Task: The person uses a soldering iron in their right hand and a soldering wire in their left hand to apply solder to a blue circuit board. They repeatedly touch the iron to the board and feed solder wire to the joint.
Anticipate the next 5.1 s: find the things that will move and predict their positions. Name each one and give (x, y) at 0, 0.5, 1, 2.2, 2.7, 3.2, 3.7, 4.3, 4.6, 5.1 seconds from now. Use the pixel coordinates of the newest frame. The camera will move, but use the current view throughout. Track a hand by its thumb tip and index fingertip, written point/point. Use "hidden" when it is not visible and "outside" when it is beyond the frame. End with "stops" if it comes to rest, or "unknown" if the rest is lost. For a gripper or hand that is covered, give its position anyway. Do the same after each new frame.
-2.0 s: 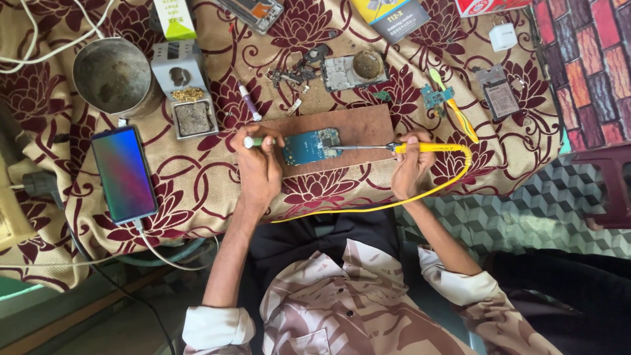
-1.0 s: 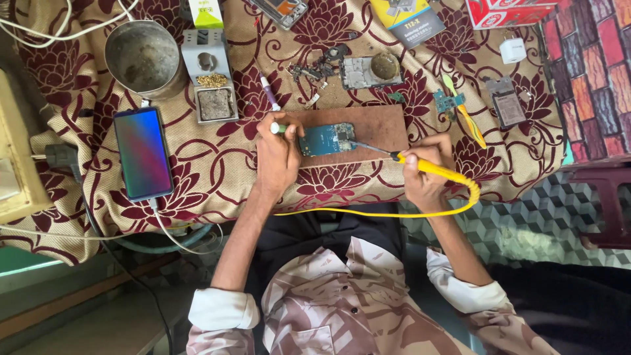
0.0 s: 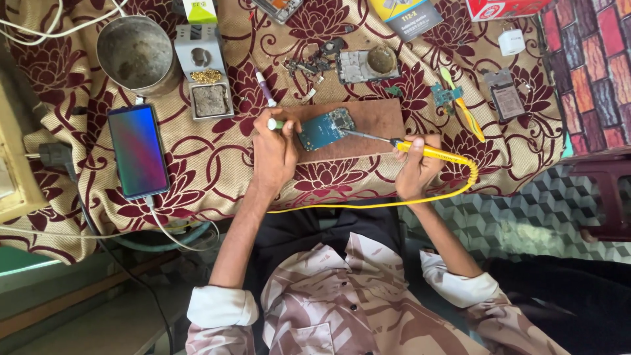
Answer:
yellow soldering iron: (408, 147) (410, 154) (436, 107) (433, 115) (414, 143) (416, 149) (420, 152) (414, 154) (413, 156) (409, 159)
green-handled screwdriver: (281, 125) (281, 124) (284, 122) (279, 123) (273, 129) (272, 131) (274, 132) (273, 133) stops
right hand: (417, 140)/(408, 143) (411, 146)/(409, 147) (435, 101)/(437, 96) (455, 110)/(432, 121) (430, 144)/(413, 134) (433, 145)/(417, 142) (437, 146)/(423, 149) (425, 147)/(417, 151) (423, 150)/(416, 155) (421, 151)/(412, 156)

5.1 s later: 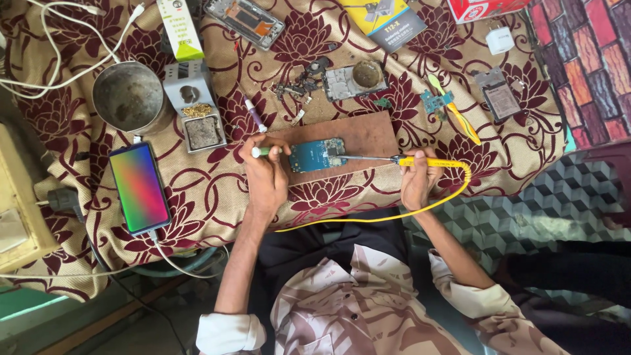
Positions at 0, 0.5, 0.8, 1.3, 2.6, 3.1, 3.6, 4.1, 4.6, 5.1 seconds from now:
yellow soldering iron: (409, 162) (408, 161) (410, 161) (408, 159) (427, 143) (410, 137) (402, 128) (386, 129) (398, 164) (389, 158)
green-handled screwdriver: (265, 152) (264, 152) (264, 153) (265, 149) (280, 147) (285, 144) (285, 144) (283, 147) stops
left hand: (274, 147)/(261, 135) (272, 148)/(262, 138) (273, 148)/(264, 140) (273, 143)/(265, 136) (285, 141)/(277, 134) (291, 140)/(280, 132) (291, 140)/(281, 131) (290, 143)/(280, 134) stops
right hand: (420, 153)/(412, 159) (423, 154)/(410, 156) (425, 154)/(413, 157) (419, 151)/(410, 154) (447, 138)/(431, 137) (419, 119)/(409, 133) (402, 110)/(401, 123) (371, 116)/(384, 136) (377, 152)/(392, 171) (368, 149)/(382, 166)

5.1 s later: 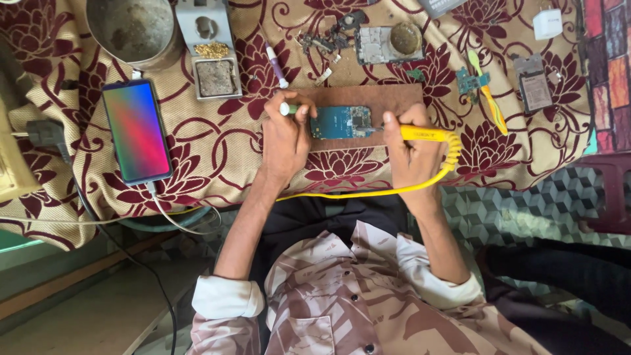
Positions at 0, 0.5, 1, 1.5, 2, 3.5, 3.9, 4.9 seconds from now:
yellow soldering iron: (409, 132) (433, 118) (426, 135) (430, 128) (432, 133) (440, 46) (453, 93) (416, 107)
green-handled screwdriver: (293, 109) (294, 106) (287, 105) (283, 94) (275, 81) (270, 78) (268, 82) (261, 84)
left hand: (303, 104)/(291, 95) (303, 102)/(293, 91) (297, 99)/(288, 92) (292, 88)/(285, 84) (282, 75)/(277, 66) (276, 73)/(274, 65) (275, 76)/(271, 66) (267, 80)/(263, 71)
right hand: (388, 119)/(400, 140) (428, 102)/(430, 128) (421, 122)/(422, 138) (438, 116)/(429, 125) (447, 121)/(434, 144) (445, 31)/(437, 36) (463, 84)/(445, 90) (424, 105)/(412, 101)

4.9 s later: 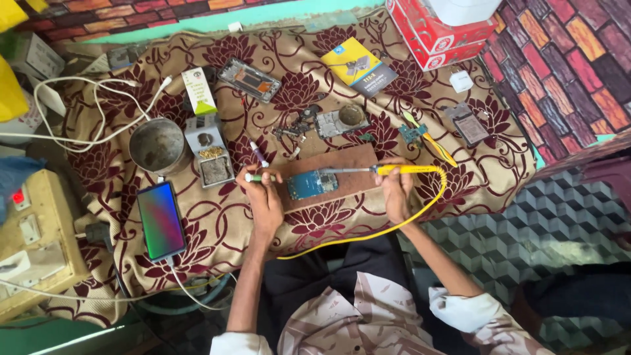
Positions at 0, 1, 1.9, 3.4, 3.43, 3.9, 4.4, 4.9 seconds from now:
yellow soldering iron: (388, 170) (396, 192) (399, 200) (392, 204) (392, 204) (396, 196) (398, 202) (401, 199)
green-handled screwdriver: (258, 177) (257, 196) (261, 198) (280, 189) (280, 190) (278, 191) (271, 189) (261, 183)
left hand: (263, 174)/(259, 167) (263, 190)/(260, 183) (267, 191)/(262, 185) (284, 183)/(288, 187) (284, 183)/(288, 187) (282, 185)/(285, 186) (274, 183)/(273, 181) (266, 179)/(264, 175)
right hand: (394, 166)/(384, 165) (409, 191)/(398, 189) (401, 195)/(398, 197) (389, 202)/(391, 197) (389, 202)/(391, 197) (400, 192)/(394, 189) (400, 198)/(398, 195) (404, 195)/(401, 193)

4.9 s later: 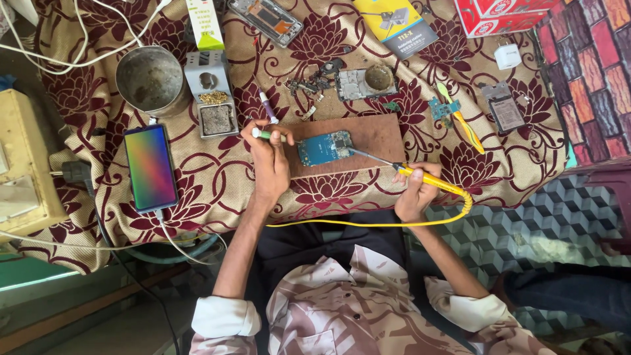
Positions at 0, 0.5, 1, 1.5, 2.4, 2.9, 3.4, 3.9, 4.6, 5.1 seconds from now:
yellow soldering iron: (412, 174) (431, 156) (422, 155) (411, 168) (410, 167) (417, 159) (428, 147) (415, 168) (402, 181) (418, 179)
green-handled screwdriver: (266, 135) (269, 135) (272, 136) (273, 141) (275, 140) (273, 139) (272, 134) (276, 139) (279, 144) (285, 145)
left hand: (272, 132)/(271, 126) (275, 131)/(271, 124) (279, 131)/(274, 124) (277, 139)/(274, 131) (280, 137)/(276, 129) (278, 135)/(276, 128) (277, 132)/(275, 127) (282, 136)/(276, 128) (281, 139)/(281, 140) (287, 140)/(286, 144)
right hand: (417, 170)/(413, 167) (442, 148)/(431, 161) (430, 152)/(422, 148) (410, 166)/(412, 161) (408, 167)/(410, 162) (419, 157)/(417, 154) (442, 140)/(433, 154) (423, 166)/(417, 163) (401, 181)/(406, 176) (422, 181)/(423, 174)

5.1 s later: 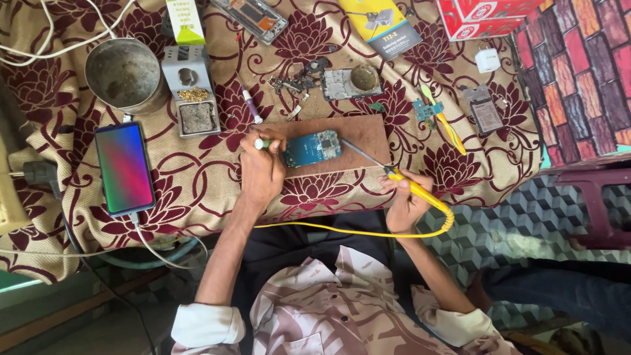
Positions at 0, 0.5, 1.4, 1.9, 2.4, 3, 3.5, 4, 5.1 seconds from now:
yellow soldering iron: (400, 179) (395, 180) (427, 168) (424, 159) (426, 113) (388, 90) (402, 101) (396, 133) (391, 158)
green-handled screwdriver: (267, 144) (266, 143) (256, 140) hidden hidden (244, 139) (246, 130) (250, 132) (250, 147)
left hand: (269, 139)/(269, 143) (267, 139)/(268, 141) (260, 133)/(260, 134) outside/(274, 348) outside (242, 132)/(245, 136) (229, 122)/(241, 121) (231, 122)/(244, 122) (238, 144)/(245, 143)
right hand: (405, 181)/(405, 174) (397, 179)/(396, 174) (439, 160)/(428, 171) (438, 155)/(427, 168) (434, 114)/(429, 111) (388, 86)/(386, 87) (407, 92)/(399, 91) (415, 130)/(395, 120) (405, 156)/(393, 149)

